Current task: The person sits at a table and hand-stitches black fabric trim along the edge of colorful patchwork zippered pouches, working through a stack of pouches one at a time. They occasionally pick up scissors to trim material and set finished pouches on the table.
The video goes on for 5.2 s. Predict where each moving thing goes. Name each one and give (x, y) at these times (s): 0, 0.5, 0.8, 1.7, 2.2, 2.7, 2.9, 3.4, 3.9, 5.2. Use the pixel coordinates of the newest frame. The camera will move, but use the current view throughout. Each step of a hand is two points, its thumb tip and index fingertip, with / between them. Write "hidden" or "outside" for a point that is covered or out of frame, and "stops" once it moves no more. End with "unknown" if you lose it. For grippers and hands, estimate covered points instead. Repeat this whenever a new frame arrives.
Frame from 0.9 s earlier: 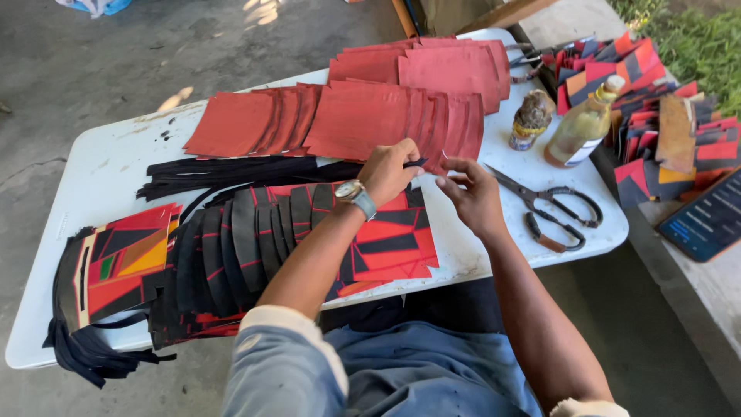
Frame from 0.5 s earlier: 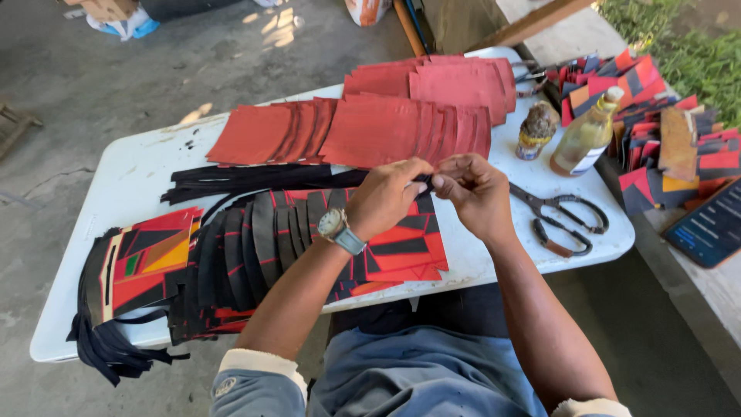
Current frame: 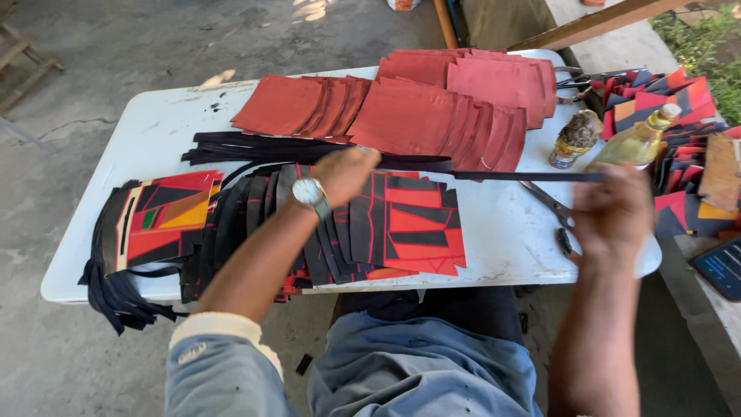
black fabric trim strip: (463, 175) (652, 268) (470, 191) (462, 150) (391, 159) (460, 197) (474, 215) (481, 218) (499, 236) (496, 238)
colorful patchwork zippered pouch: hidden hidden hidden hidden (560, 229) (515, 315) (506, 328) (503, 323) (485, 304) (522, 324)
left hand: (367, 164)/(370, 162) (261, 136)/(257, 131) (457, 190)/(456, 179) (440, 158)/(438, 156) (377, 161)/(384, 128) (446, 203)/(462, 197) (451, 224)/(474, 214) (461, 229)/(476, 219) (482, 241)/(486, 236) (457, 274)/(472, 261)
right hand: (611, 171)/(623, 179) (715, 240)/(727, 242) (499, 177)/(508, 177) (516, 206)/(566, 167) (593, 216)/(600, 196) (535, 238)/(535, 240) (504, 241)/(502, 254) (493, 243)/(489, 251) (495, 255)/(488, 236) (551, 230)/(552, 217)

